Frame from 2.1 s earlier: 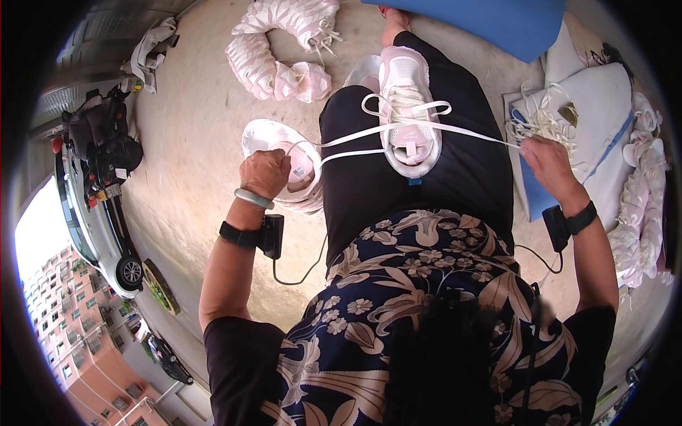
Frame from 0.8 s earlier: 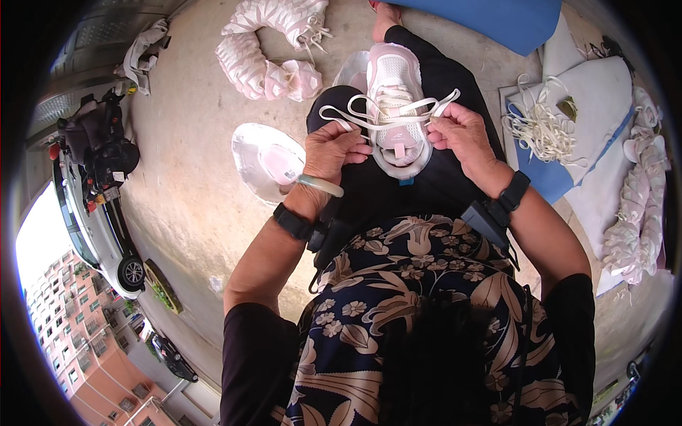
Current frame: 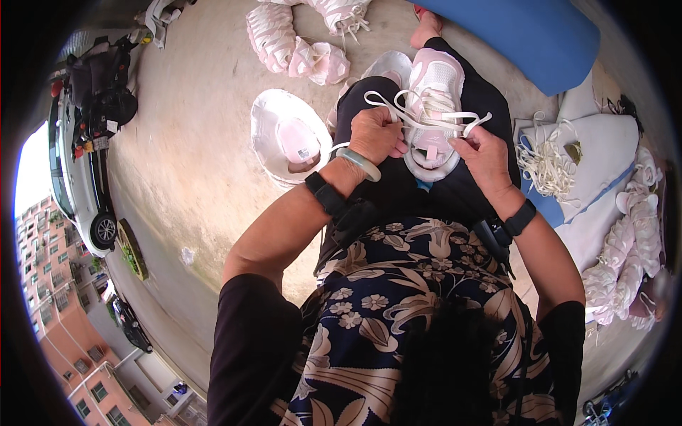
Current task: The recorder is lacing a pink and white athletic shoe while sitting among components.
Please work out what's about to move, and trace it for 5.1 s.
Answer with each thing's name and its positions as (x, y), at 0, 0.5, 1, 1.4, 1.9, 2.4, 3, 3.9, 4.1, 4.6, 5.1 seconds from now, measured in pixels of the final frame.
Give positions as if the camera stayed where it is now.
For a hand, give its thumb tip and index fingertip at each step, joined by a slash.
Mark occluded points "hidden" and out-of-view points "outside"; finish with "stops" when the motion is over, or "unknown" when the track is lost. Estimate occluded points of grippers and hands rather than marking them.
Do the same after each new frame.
left hand: (401, 123)/(401, 130) (405, 124)/(411, 127) (410, 122)/(408, 123) (414, 127)/(412, 124) (407, 124)/(412, 127) (398, 106)/(401, 115) (419, 130)/(420, 140) (445, 140)/(451, 142) (441, 136)/(445, 139) (392, 149)/(389, 150) (401, 420)/outside
right hand: (456, 136)/(462, 137) (467, 138)/(467, 141) (466, 138)/(465, 139) (438, 149)/(441, 156) (423, 130)/(415, 131) (437, 146)/(437, 154) (484, 163)/(484, 167) (459, 134)/(456, 141) (460, 132)/(457, 137) (467, 133)/(463, 134) (467, 128)/(462, 131)

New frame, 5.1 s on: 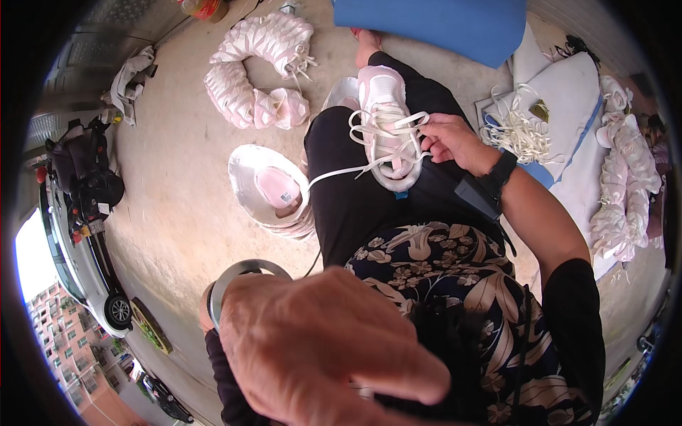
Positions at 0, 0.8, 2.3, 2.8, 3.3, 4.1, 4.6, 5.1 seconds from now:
pink and white shoe upper: (389, 127) (388, 127) (388, 127) (388, 125) (393, 121) (406, 117) (379, 125) (379, 122)
pink and white shoe upper: (269, 185) (269, 185) (279, 183) (281, 174) (280, 176) (294, 183) (296, 160) (318, 141)
left hand: (394, 403)/outside outside/(344, 424) (257, 197)/(251, 205) (253, 192)/(248, 192) (256, 194)/(248, 185) (285, 208)/(276, 196) (254, 190)/(241, 167) (309, 177)/(288, 155)
right hand: (423, 127)/(421, 132) (443, 123)/(434, 124) (442, 129)/(434, 127) (427, 147)/(431, 138) (433, 140)/(435, 132) (445, 132)/(436, 118) (413, 145)/(416, 134) (408, 135)/(423, 146)

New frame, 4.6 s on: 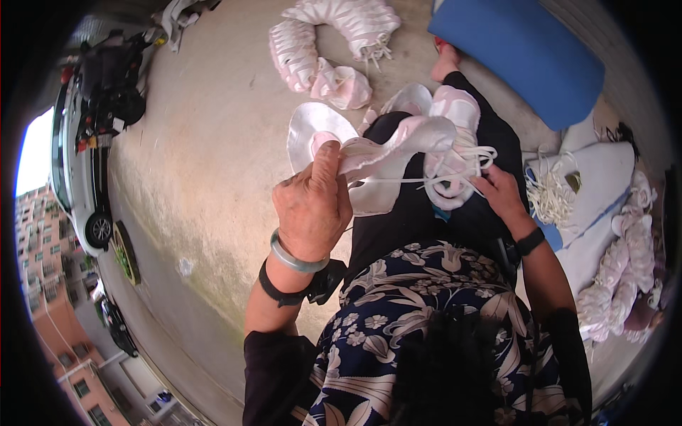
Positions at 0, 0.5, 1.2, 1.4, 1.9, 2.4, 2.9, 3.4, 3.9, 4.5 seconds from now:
pink and white shoe upper: (453, 149) (456, 148) (467, 168) hidden hidden hidden hidden hidden hidden hidden
pink and white shoe upper: (386, 158) (412, 147) (445, 151) (459, 155) (458, 144) (461, 150) (448, 150) (446, 154) (462, 152) (458, 147)
left hand: (336, 172)/(336, 144) (397, 181)/(379, 149) (429, 211)/(427, 200) (456, 218)/(439, 209) (472, 215)/(465, 197) (428, 142)/(430, 127) (408, 112)/(405, 117) (423, 86)/(422, 95) (437, 172)/(415, 167) (436, 157)/(426, 155)
right hand: (473, 179)/(477, 169) (474, 169)/(481, 183) (472, 167)/(478, 181) (473, 167)/(476, 179) (484, 179)/(495, 169) (472, 191)/(496, 154) (466, 207)/(476, 160) (470, 216)/(479, 168) (481, 206)/(499, 167) (479, 185)/(488, 164)

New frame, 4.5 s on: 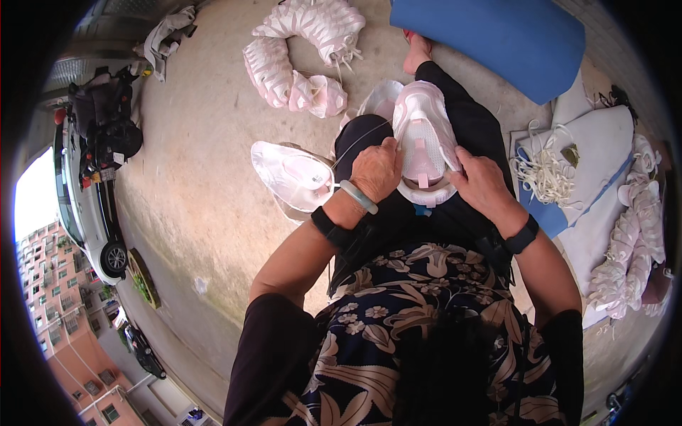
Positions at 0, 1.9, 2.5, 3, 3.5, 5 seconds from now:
white flat shoelace: hidden (539, 179) (545, 162) (554, 205) (492, 204) (455, 163)
left hand: (400, 153)/(391, 152) (400, 182)/(397, 172) (401, 173)/(398, 168) (487, 237)/(509, 198) (388, 202)/(392, 203) (419, 174)/(424, 169)
right hand: (451, 174)/(459, 151) (529, 183)/(535, 180) (543, 168)/(546, 161) (500, 229)/(497, 219) (576, 212)/(574, 207) (477, 155)/(478, 147)

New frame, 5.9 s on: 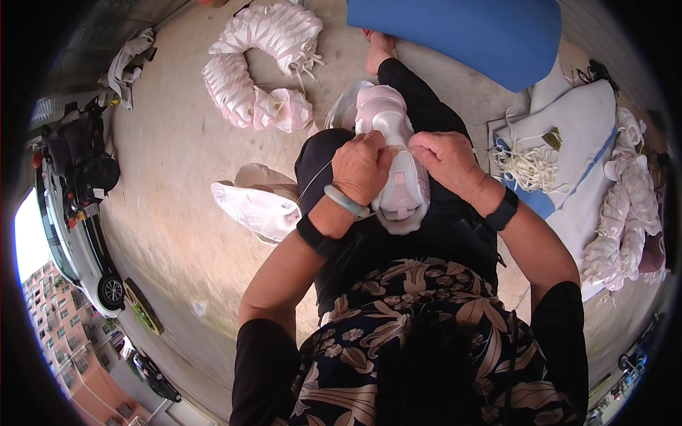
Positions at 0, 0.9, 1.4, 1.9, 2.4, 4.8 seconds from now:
pink and white shoe upper: (392, 154) (390, 155) (389, 159) (395, 159) (387, 151) (372, 196)
white flat shoelace: (399, 148) (392, 147) (389, 149) (393, 148) (381, 143) (364, 183)
left hand: (391, 152)/(380, 150) (389, 152)/(378, 148) (388, 166)/(376, 155) (386, 154)/(381, 145) (373, 143)/(370, 142) (92, 225)/(96, 224)
right hand: (416, 150)/(416, 148) (408, 145)/(409, 143) (401, 149)/(405, 147) (400, 148)/(402, 149) (386, 146)/(391, 142) unknown

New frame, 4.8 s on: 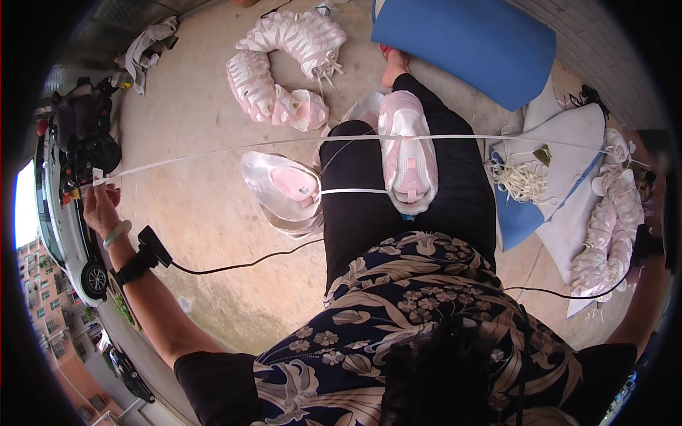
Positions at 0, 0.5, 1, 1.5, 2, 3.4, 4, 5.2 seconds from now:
left hand: (112, 171)/(117, 171) (374, 171)/(371, 184) (390, 121)/(397, 134) (384, 132)/(390, 139) (388, 138)/(390, 147) (387, 132)/(388, 128) (393, 131)/(389, 127) (406, 157)/(391, 122)
right hand: (657, 194)/(658, 188) (460, 167)/(460, 175) (429, 126)/(426, 129) (429, 134)/(428, 135) (424, 136)/(427, 135) (425, 137)/(428, 133) (424, 140)/(430, 125) (432, 147)/(429, 136)

